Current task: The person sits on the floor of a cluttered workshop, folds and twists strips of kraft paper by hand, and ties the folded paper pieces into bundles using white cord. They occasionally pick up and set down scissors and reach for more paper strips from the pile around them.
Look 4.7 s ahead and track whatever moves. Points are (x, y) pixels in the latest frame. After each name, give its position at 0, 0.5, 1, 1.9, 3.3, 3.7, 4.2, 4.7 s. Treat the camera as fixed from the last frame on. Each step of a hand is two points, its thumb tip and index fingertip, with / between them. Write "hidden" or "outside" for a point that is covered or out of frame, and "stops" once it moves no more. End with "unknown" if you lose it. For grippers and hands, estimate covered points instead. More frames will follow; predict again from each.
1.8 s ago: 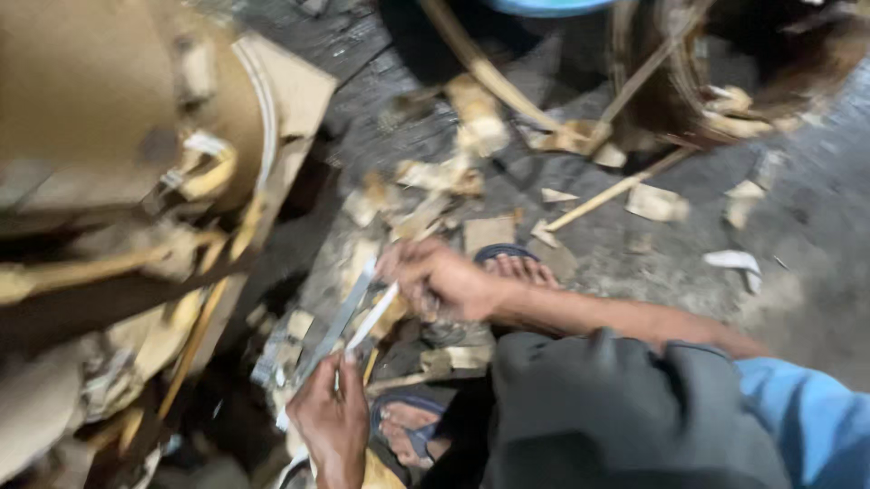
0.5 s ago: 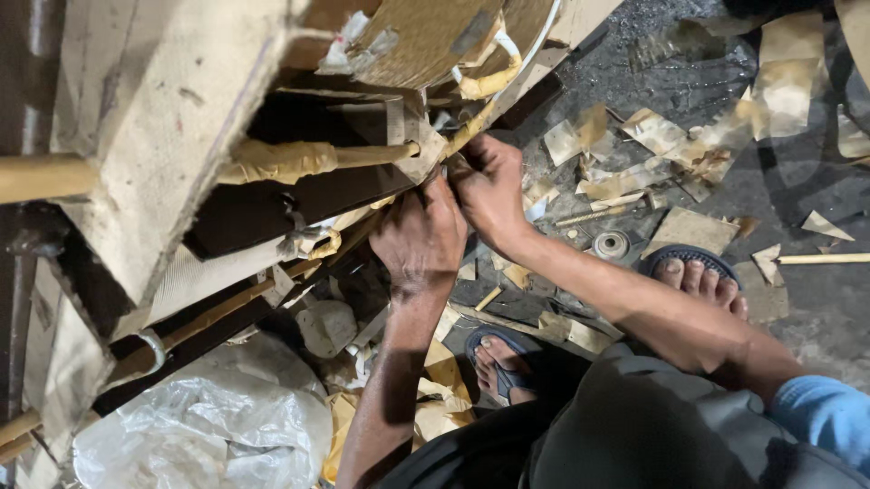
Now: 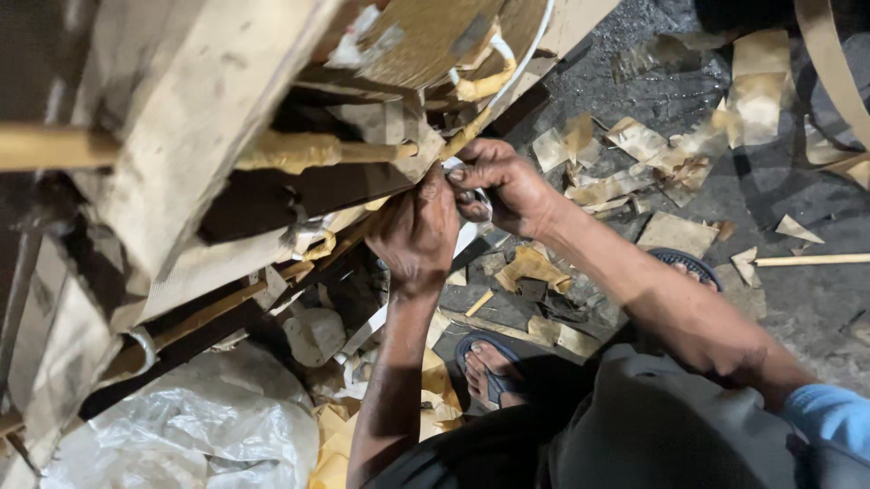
white cloth tape: (469, 228) (383, 304) (389, 295) (393, 309) (392, 299) (397, 299) (410, 285) (422, 280)
left hand: (442, 173)/(435, 166) (450, 167)/(441, 165) (457, 160)/(446, 151) (424, 206)/(423, 198) (458, 184)/(455, 177) (460, 191)/(451, 183) (449, 177)/(438, 168) (470, 165)/(480, 156)
right hand: (455, 172)/(452, 162) (465, 164)/(471, 161) (470, 150)/(451, 136) (477, 162)/(468, 153) (490, 176)/(486, 173) (483, 186)/(474, 170) (518, 181)/(497, 162) (542, 158)/(510, 137)

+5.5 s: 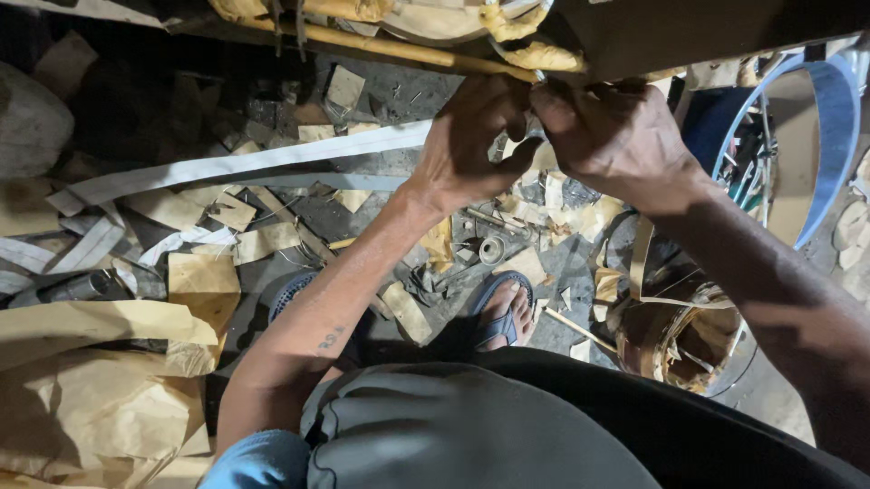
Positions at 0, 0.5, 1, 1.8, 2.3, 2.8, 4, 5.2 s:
white cloth tape: (319, 147) (318, 147) (320, 153) (320, 158) (360, 164) (442, 229) (343, 212) (456, 213)
left hand: (530, 133)/(518, 133) (511, 118)/(500, 101) (498, 108)/(506, 113) (517, 132)/(513, 111) (529, 116)/(523, 109) (455, 129)/(438, 149) (509, 105)/(494, 112) (475, 137)/(466, 144)
right hand: (562, 97)/(544, 91) (539, 99)/(546, 92) (549, 115)/(544, 102) (545, 119)/(538, 107) (629, 136)/(639, 119) (640, 135)/(646, 121) (550, 123)/(541, 135) (504, 136)/(508, 118)

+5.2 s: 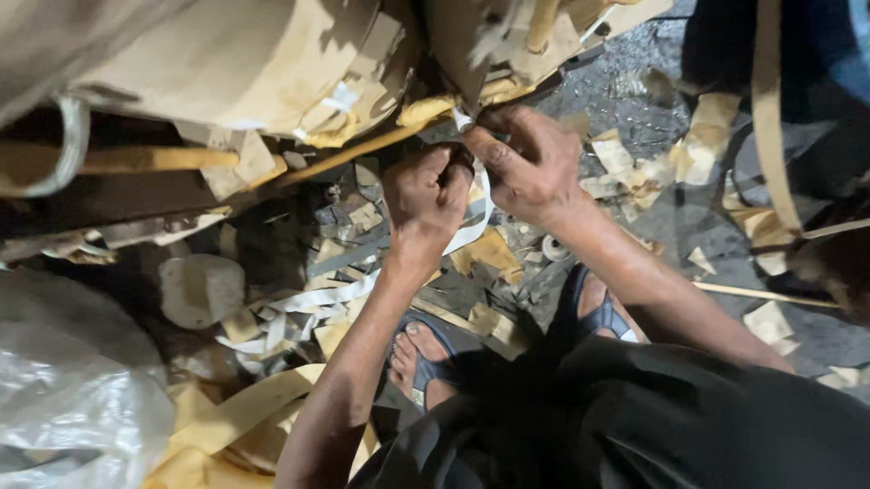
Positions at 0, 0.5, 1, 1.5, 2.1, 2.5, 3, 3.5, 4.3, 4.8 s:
white cloth tape: (470, 234) (444, 250) (458, 246) (455, 249) (452, 252) (453, 252) (453, 252) (449, 256) (450, 256) (436, 229)
left hand: (460, 158)/(458, 167) (436, 152)/(439, 149) (439, 162)/(435, 152) (452, 163)/(442, 146) (436, 170)/(442, 162) (436, 171)/(439, 168) (440, 173)/(447, 169) (448, 170)/(445, 158) (454, 162)/(445, 153) (425, 150)/(414, 156)
right hand: (484, 142)/(466, 133) (461, 148)/(464, 137) (466, 143)/(481, 136) (466, 154)/(477, 148) (463, 146)/(482, 140) (457, 156)/(466, 143) (478, 161)/(478, 149) (460, 155)/(463, 148) (455, 161)/(464, 154) (551, 128)/(530, 115)

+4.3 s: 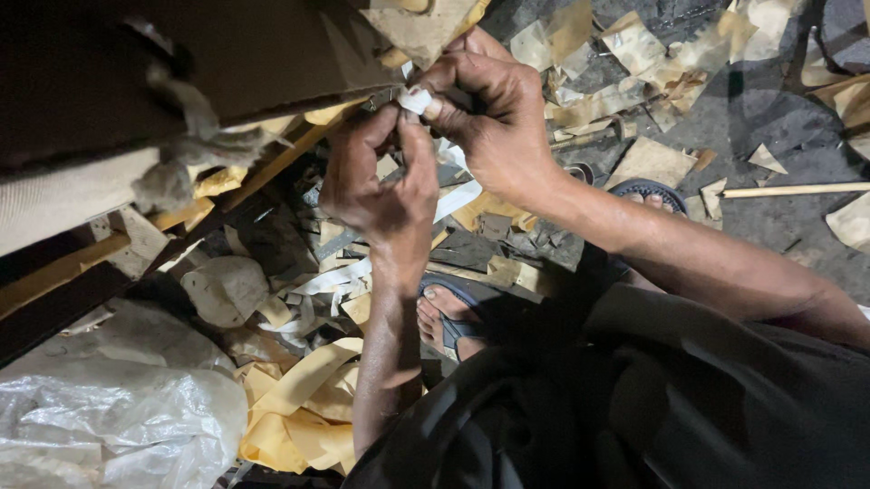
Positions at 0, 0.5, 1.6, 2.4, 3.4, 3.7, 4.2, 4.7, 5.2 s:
white cloth tape: (457, 198) (435, 171) (409, 182) (420, 167) (409, 186) stops
black-handled metal scissors: hidden hidden hidden hidden (636, 170) (527, 203) (633, 124) (676, 45) outside
left hand: (408, 118)/(395, 110) (377, 104)/(366, 116) (342, 162)/(345, 136) (404, 176)/(394, 147) (623, 180)/(592, 117) (508, 134)/(534, 111) (467, 92)/(420, 70) (441, 66)/(431, 50) (455, 61)/(459, 61)
right hand: (415, 111)/(422, 100) (529, 34)/(492, 27) (771, 221)/(799, 185) outside (722, 216)/(711, 176) (598, 241)/(572, 201) (675, 222)/(654, 191) (817, 119)/(759, 66) (812, 62)/outside

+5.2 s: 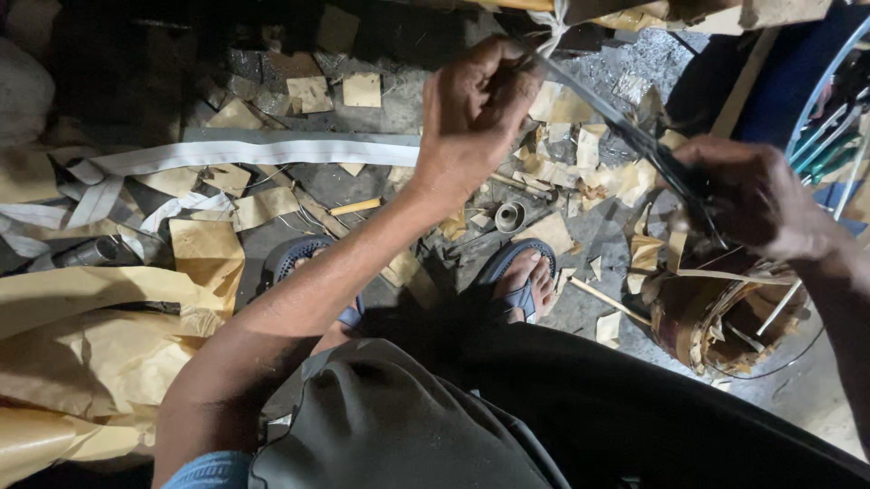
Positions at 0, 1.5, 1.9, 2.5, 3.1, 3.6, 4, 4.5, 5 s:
white cloth tape: (326, 151) (276, 147) (384, 153) (415, 77) (410, 23) (393, 17) (384, 26) (378, 92) (306, 134)
black-handled metal scissors: (639, 141) (552, 129) (579, 179) stops
left hand: (532, 78)/(528, 80) (516, 166)/(518, 146) (507, 14)/outside (561, 55)/outside (440, 92)/(463, 71) (482, 12)/outside outside/(471, 16) (491, 72)/(495, 70) (537, 108)/(544, 99)
right hand: (695, 227)/(693, 167) (554, 222)/(575, 183) (562, 85)/(574, 61) (552, 34)/(583, 14) (521, 108)/(527, 90) (454, 83)/(490, 59) (481, 79)/(494, 50) (525, 115)/(546, 59) (559, 175)/(562, 146)

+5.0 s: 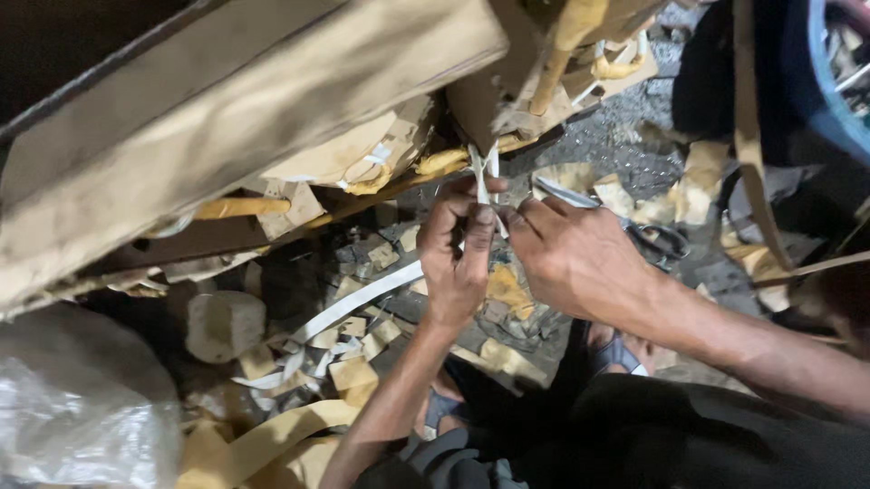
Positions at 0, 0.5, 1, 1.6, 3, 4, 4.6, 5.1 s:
white cloth tape: (394, 280) (381, 279) (388, 251) (386, 287) (381, 282) (385, 281) (513, 182) (400, 269)
left hand: (491, 213)/(490, 207) (503, 192)/(492, 190) (504, 212)/(494, 198) (494, 166)/(472, 162) (504, 196)/(505, 209) (535, 203)/(513, 197) (461, 215)/(453, 213) (489, 203)/(485, 200)
right hand: (545, 244)/(531, 225) (607, 161)/(575, 146) (523, 175)/(512, 158) (614, 131)/(632, 127) (515, 195)/(495, 178) (540, 167)/(538, 169) (730, 91)/(730, 72) (607, 270)/(596, 247)

